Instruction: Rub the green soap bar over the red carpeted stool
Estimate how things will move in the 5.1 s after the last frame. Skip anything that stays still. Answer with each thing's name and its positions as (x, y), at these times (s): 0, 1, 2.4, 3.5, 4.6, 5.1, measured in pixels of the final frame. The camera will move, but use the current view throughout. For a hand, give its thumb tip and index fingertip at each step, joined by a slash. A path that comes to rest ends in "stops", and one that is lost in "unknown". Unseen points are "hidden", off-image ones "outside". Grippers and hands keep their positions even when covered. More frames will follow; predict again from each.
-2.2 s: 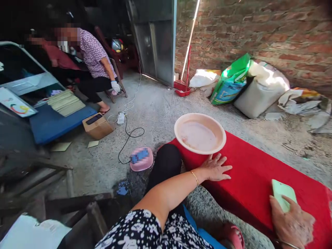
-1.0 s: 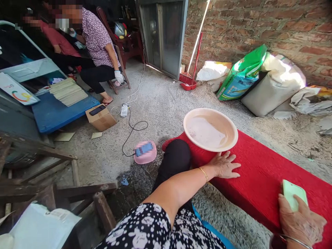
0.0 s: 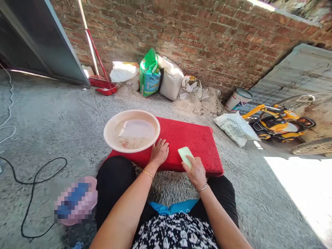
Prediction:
light green soap bar: (186, 156) (226, 172) (203, 157) (216, 159) (200, 150) (189, 148)
right hand: (185, 162)/(187, 156) (220, 175)/(223, 171) (201, 163)/(203, 158) (211, 162)/(213, 160) (197, 155)/(200, 152) (189, 154)/(191, 150)

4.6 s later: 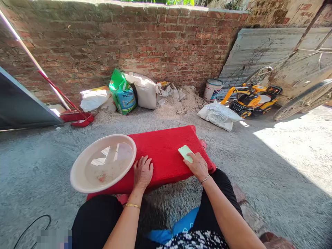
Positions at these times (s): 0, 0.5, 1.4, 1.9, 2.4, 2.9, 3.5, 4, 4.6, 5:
light green soap bar: (186, 154) (174, 156) (197, 149) (177, 150) (186, 149) (181, 157) stops
right hand: (185, 161)/(187, 156) (175, 162)/(177, 157) (192, 154)/(195, 151) (177, 157)/(179, 152) (184, 156)/(186, 152) (180, 162)/(182, 158) stops

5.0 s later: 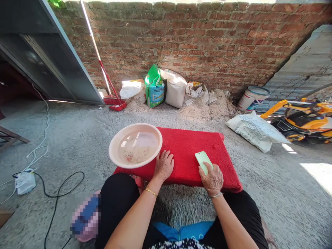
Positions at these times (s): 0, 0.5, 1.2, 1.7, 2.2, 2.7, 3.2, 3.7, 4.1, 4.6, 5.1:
light green soap bar: (204, 162) (204, 162) (204, 162) (205, 162) (205, 162) (205, 163) (205, 163) (203, 164) (207, 164) (193, 163) (200, 159)
right hand: (200, 166)/(204, 163) (200, 167)/(204, 163) (200, 167)/(205, 164) (200, 167)/(205, 164) (201, 167)/(205, 164) (200, 167)/(205, 164) (201, 167)/(206, 164) (197, 169)/(201, 165) (204, 169)/(207, 166) (192, 169)/(194, 164) (198, 164)/(200, 160)

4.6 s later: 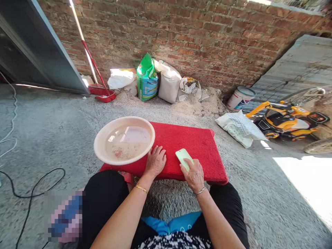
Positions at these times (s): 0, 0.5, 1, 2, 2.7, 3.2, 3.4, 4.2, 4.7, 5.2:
light green soap bar: (185, 159) (192, 155) (206, 153) (195, 160) (200, 156) (178, 148) (173, 144) (192, 149) stops
right hand: (184, 164)/(186, 159) (190, 160)/(192, 156) (201, 157)/(205, 155) (192, 168)/(194, 163) (197, 162)/(200, 158) (176, 154)/(179, 150) (171, 150)/(174, 145) (188, 155)/(191, 151) stops

